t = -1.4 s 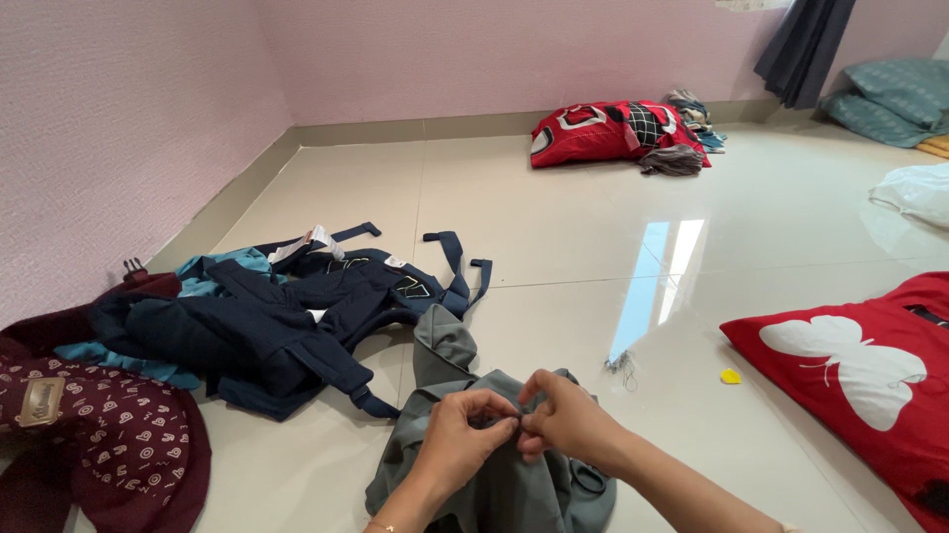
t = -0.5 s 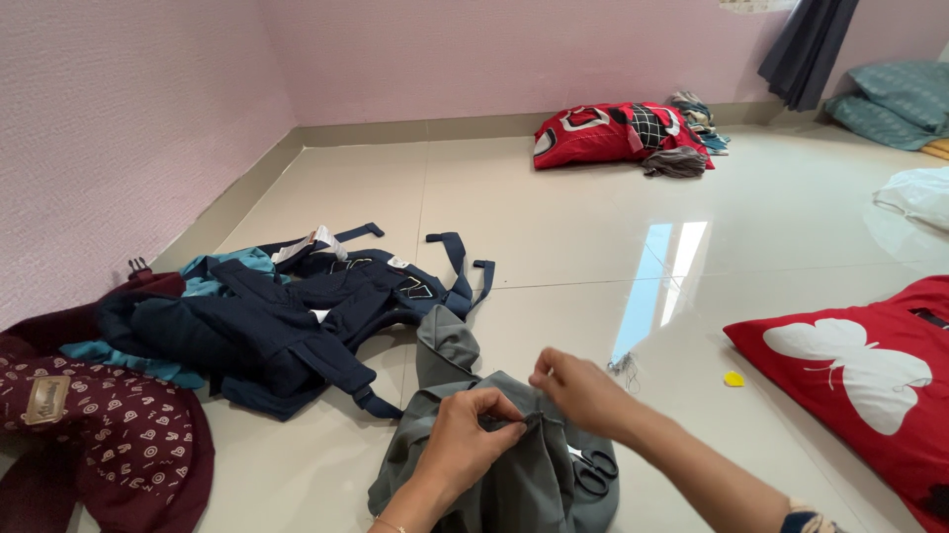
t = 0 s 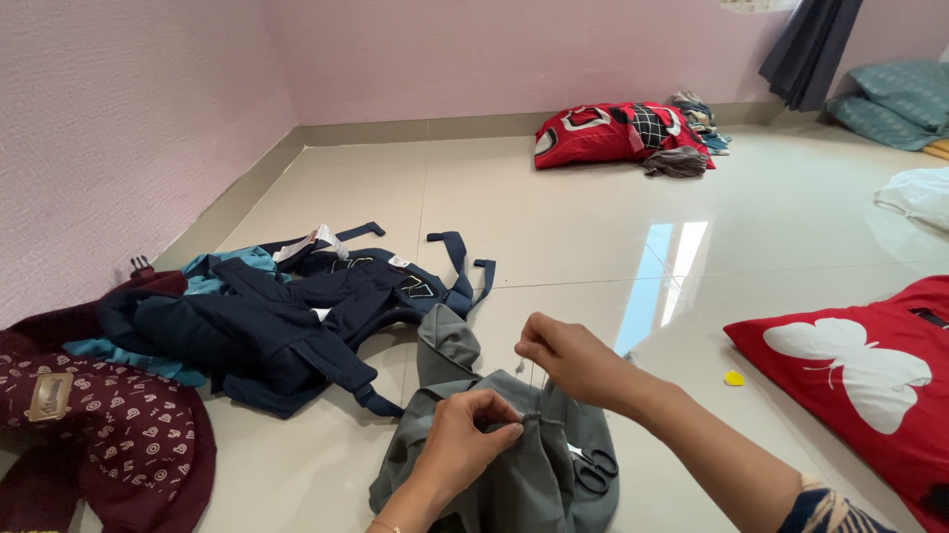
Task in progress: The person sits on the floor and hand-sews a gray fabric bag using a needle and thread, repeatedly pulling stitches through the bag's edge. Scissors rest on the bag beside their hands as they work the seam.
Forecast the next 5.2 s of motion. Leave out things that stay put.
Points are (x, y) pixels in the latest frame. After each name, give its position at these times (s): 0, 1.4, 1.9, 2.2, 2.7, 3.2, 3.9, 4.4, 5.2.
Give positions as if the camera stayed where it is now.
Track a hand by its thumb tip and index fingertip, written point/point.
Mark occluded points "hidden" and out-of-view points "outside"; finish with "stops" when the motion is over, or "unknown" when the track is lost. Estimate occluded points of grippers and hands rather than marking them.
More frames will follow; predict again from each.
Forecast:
sewing needle with thread: (520, 360) (522, 369) (524, 380) (519, 403) (530, 391) (528, 390) (524, 385) (517, 397) (518, 408)
left hand: (519, 428)/(513, 422) (531, 416)/(517, 373) (523, 409)/(521, 412) (523, 412)/(525, 410) (513, 418)/(509, 406) (506, 412)/(503, 412) (511, 411)/(511, 405) stops
right hand: (520, 346)/(533, 354) (525, 371)/(512, 366) (529, 382)/(526, 382) (522, 405)/(539, 409) (534, 384)/(538, 392) (534, 387)/(533, 393) (532, 377)/(531, 382) (519, 389)/(532, 404) (515, 413)/(529, 411)

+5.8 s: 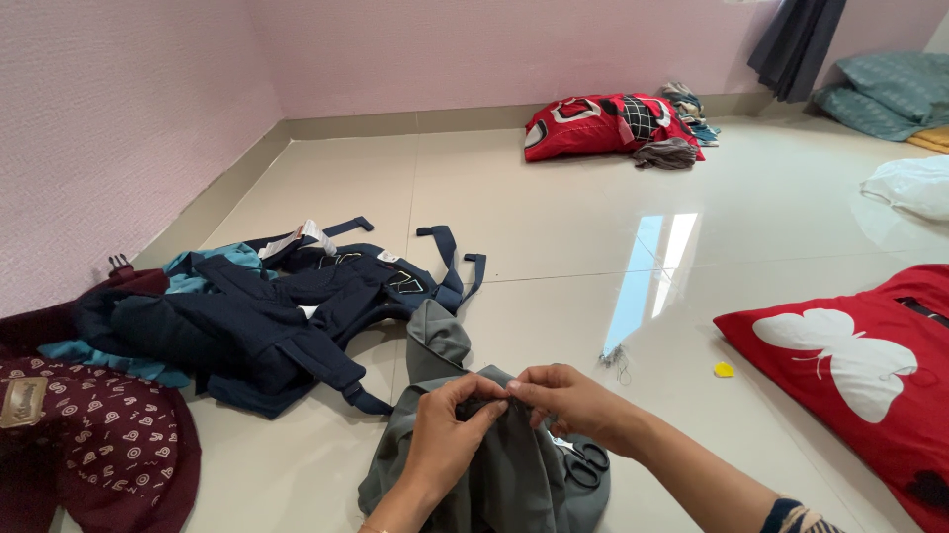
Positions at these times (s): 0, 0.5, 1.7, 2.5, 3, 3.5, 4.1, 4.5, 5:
sewing needle with thread: (507, 389) (508, 393) (443, 370) (419, 206) (511, 404) (504, 416) (502, 413) (503, 411) (523, 355)
left hand: (503, 402)/(503, 398) (510, 409)/(506, 405) (537, 436)/(535, 419) (519, 419)/(515, 414) (499, 415)/(493, 406) (496, 414)/(486, 407) (500, 417)/(494, 415) (499, 419)/(496, 416) (511, 424)/(500, 420)
right hand: (510, 384)/(516, 406) (506, 386)/(516, 404) (485, 398)/(470, 381) (416, 196)/(415, 220) (522, 403)/(520, 402) (511, 424)/(517, 427) (506, 408)/(512, 403) (504, 406)/(508, 410) (518, 343)/(521, 347)

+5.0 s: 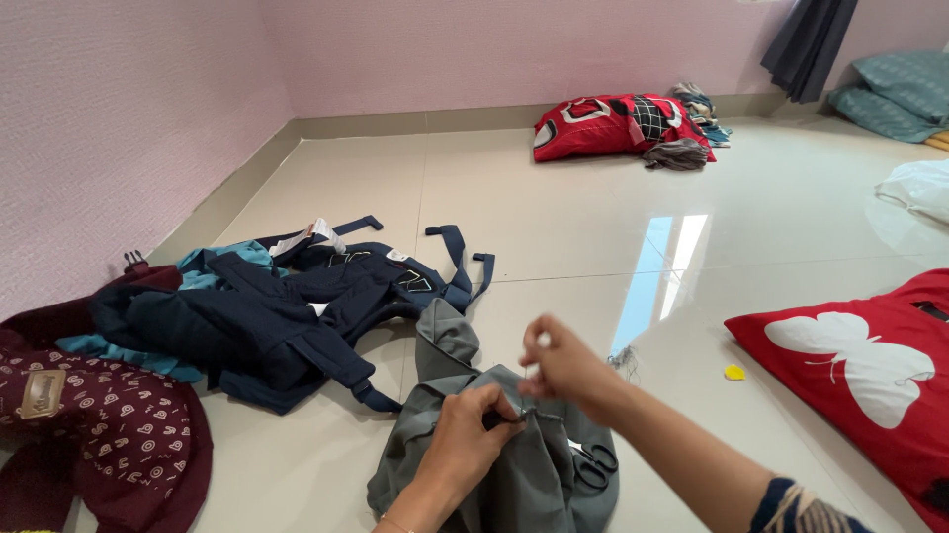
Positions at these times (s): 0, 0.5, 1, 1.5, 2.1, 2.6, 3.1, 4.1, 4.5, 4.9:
sewing needle with thread: (531, 355) (540, 251) (533, 264) (513, 417) (507, 418) (506, 418) (504, 416) (531, 360) (518, 312) (522, 283)
left hand: (518, 424)/(508, 420) (516, 432)/(500, 430) (505, 438)/(495, 430) (494, 419)/(489, 413) (498, 416)/(493, 416) (502, 428)/(501, 418) (505, 433)/(506, 413) (504, 425)/(499, 415) (509, 413)/(500, 404) (506, 423)/(499, 419)
right hand: (526, 343)/(529, 347) (532, 258)/(537, 265) (540, 272)/(536, 262) (524, 422)/(518, 420) (510, 427)/(519, 432) (517, 415)/(506, 415) (507, 411)/(508, 418) (516, 359)/(517, 367) (510, 313)/(514, 324) (527, 277)/(518, 288)

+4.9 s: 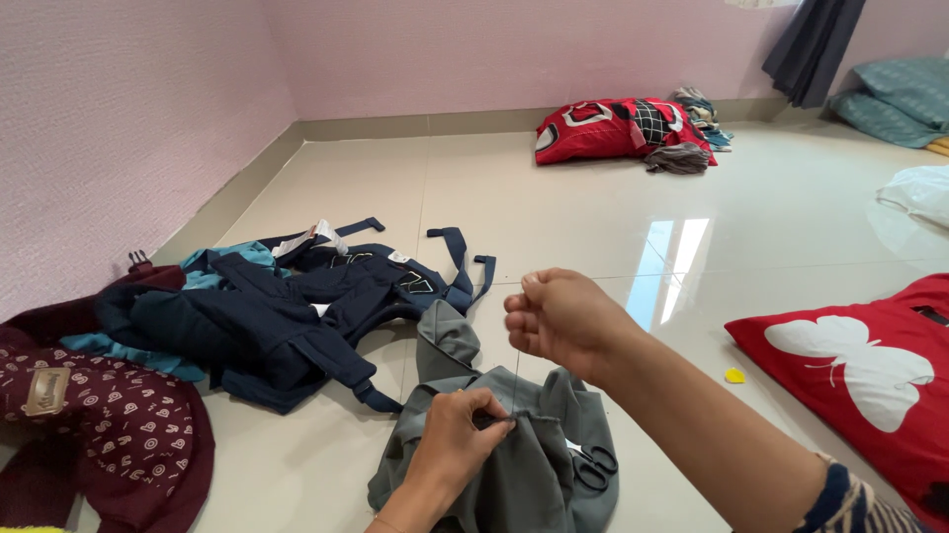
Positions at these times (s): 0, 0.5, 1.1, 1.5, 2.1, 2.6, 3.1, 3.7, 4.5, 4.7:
sewing needle with thread: (523, 284) (480, 279) (514, 406) (519, 411) (512, 408) (524, 381) (495, 331) (485, 274) (531, 380) (531, 417)
right hand: (529, 278)/(520, 289) (482, 276)/(490, 300) (519, 411)/(523, 395) (523, 431)/(528, 406) (516, 402)/(509, 413) (524, 377)/(530, 383) (526, 369)/(510, 344) (487, 300)/(492, 286) (530, 383)/(537, 386) (542, 427)/(547, 430)

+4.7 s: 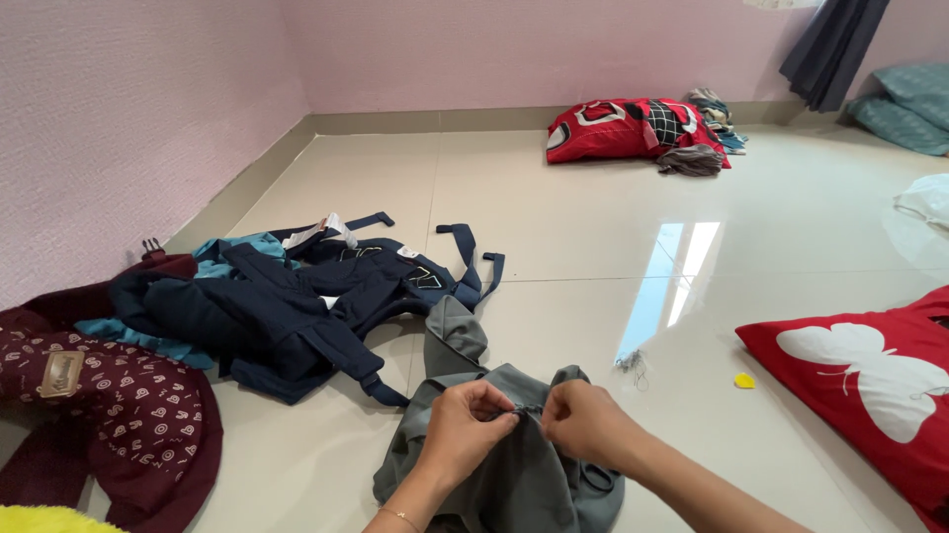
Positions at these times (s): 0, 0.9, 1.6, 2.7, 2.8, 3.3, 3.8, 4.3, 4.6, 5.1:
sewing needle with thread: (540, 416) (527, 411) (523, 412) (510, 353) (505, 344) (501, 253) (531, 408) (529, 416) (526, 419) (524, 410)
right hand: (551, 427)/(556, 430) (534, 401)/(528, 407) (522, 402)/(521, 412) (517, 358)/(517, 353) (506, 343)/(507, 341) (501, 242)/(508, 259) (542, 415)/(537, 409) (538, 424)/(538, 433) (535, 424)/(535, 432) (528, 398)/(524, 416)

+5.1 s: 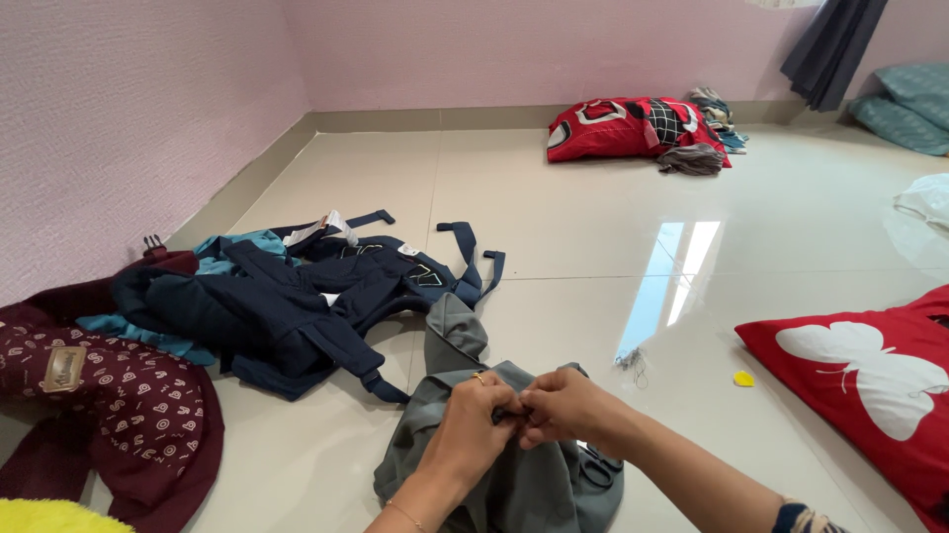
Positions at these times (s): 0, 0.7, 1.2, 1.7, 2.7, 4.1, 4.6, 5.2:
sewing needle with thread: (522, 406) (548, 275) (541, 370) (528, 416) (526, 416) (545, 350) (494, 324) (523, 338)
left hand: (517, 418)/(517, 412) (517, 425)/(512, 418) (512, 423)/(503, 413) (516, 417)/(505, 408) (514, 419)/(519, 414) (533, 430)/(513, 416) (530, 423)/(507, 389) (527, 418)/(516, 402)
right hand: (527, 395)/(522, 412) (549, 267)/(547, 281) (539, 365)/(545, 375) (537, 426)/(536, 430) (533, 416)/(535, 422) (551, 346)/(562, 348) (494, 319)/(508, 333) (516, 332)/(528, 341)

